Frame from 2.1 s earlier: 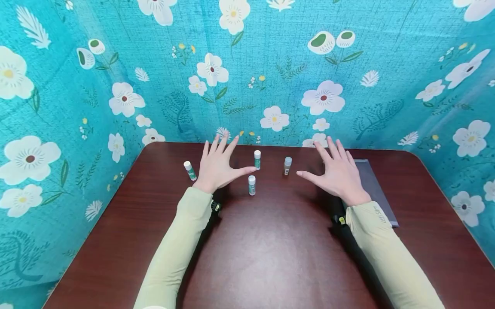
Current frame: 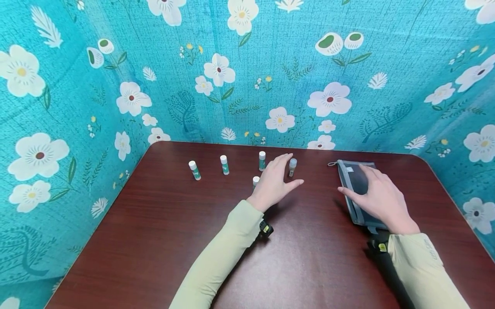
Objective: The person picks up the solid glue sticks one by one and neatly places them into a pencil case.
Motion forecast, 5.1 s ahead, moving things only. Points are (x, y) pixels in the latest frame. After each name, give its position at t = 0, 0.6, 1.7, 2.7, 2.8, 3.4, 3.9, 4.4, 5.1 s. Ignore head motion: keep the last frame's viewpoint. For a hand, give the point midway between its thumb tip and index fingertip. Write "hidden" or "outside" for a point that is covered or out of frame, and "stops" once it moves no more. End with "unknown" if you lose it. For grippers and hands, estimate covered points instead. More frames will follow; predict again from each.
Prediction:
gray mesh pencil case: (360, 185) (360, 185) (360, 185) (375, 189) (375, 189) (368, 186) (358, 187) (345, 187) (339, 186)
glue stick with translucent cap: (292, 167) (292, 167) (293, 167) (299, 168) (298, 169) (302, 176) stops
left hand: (301, 167) (299, 167) (298, 169) (303, 171) (304, 172) (307, 178) stops
right hand: (355, 177) (359, 187) (360, 208) (364, 205) (365, 203) (362, 196) (353, 191) (342, 191) (330, 189)

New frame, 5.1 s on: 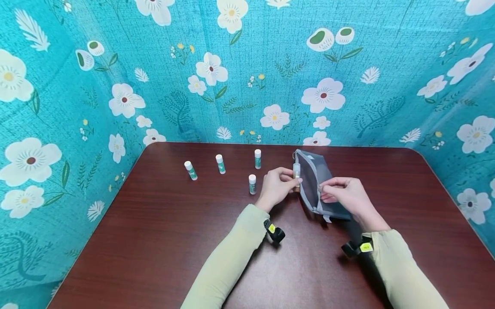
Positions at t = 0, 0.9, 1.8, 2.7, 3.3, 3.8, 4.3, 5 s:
left hand: (303, 177) (301, 177) (301, 168) (293, 151) (276, 143) (261, 145) (252, 153) (256, 171)

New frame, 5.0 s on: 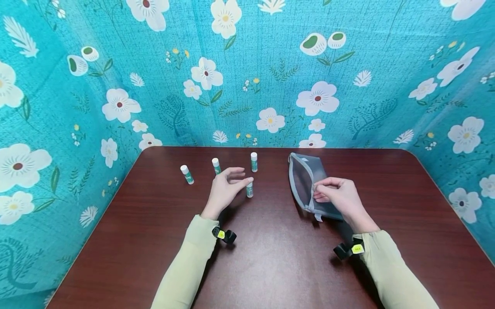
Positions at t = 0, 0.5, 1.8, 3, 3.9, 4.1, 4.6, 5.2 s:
green and white glue stick: (249, 188) (249, 188) (249, 187) (249, 185) (252, 180) (255, 178) (261, 176) (270, 175)
left hand: (252, 174) (255, 184) (254, 190) (253, 188) (257, 183) (259, 181) (265, 179) (274, 177)

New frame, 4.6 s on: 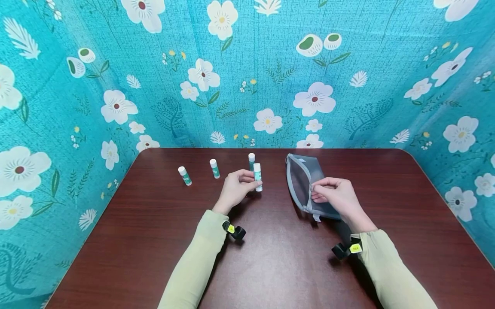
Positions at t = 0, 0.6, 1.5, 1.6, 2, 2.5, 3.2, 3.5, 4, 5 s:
green and white glue stick: (258, 177) (268, 175) (278, 175) (278, 175) (282, 176) (287, 176) (289, 179) (301, 181) hidden hidden
left hand: (263, 180) (272, 177) (282, 177) (284, 178) (288, 179) (292, 179) (294, 180) (296, 180) (293, 178) (280, 170)

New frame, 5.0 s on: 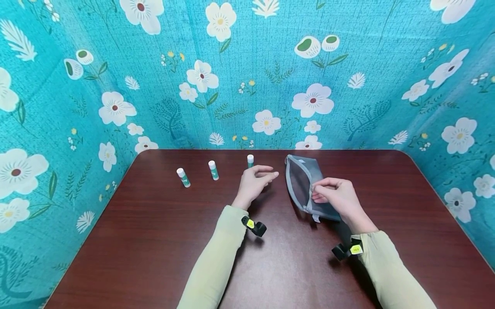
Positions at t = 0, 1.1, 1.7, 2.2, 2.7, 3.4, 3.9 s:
left hand: (279, 171) (260, 157) (253, 155) (256, 159) (257, 160) stops

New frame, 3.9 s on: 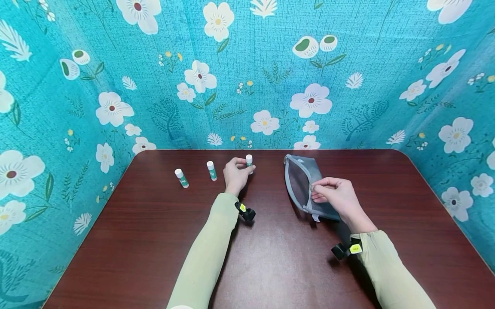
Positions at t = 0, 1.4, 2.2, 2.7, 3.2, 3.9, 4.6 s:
green and white glue stick: (249, 164) (250, 163) (253, 162) (257, 163) (261, 164) (272, 169) (278, 172)
left hand: (255, 164) (256, 162) (259, 161) (262, 161) (265, 162) (276, 167) (282, 170)

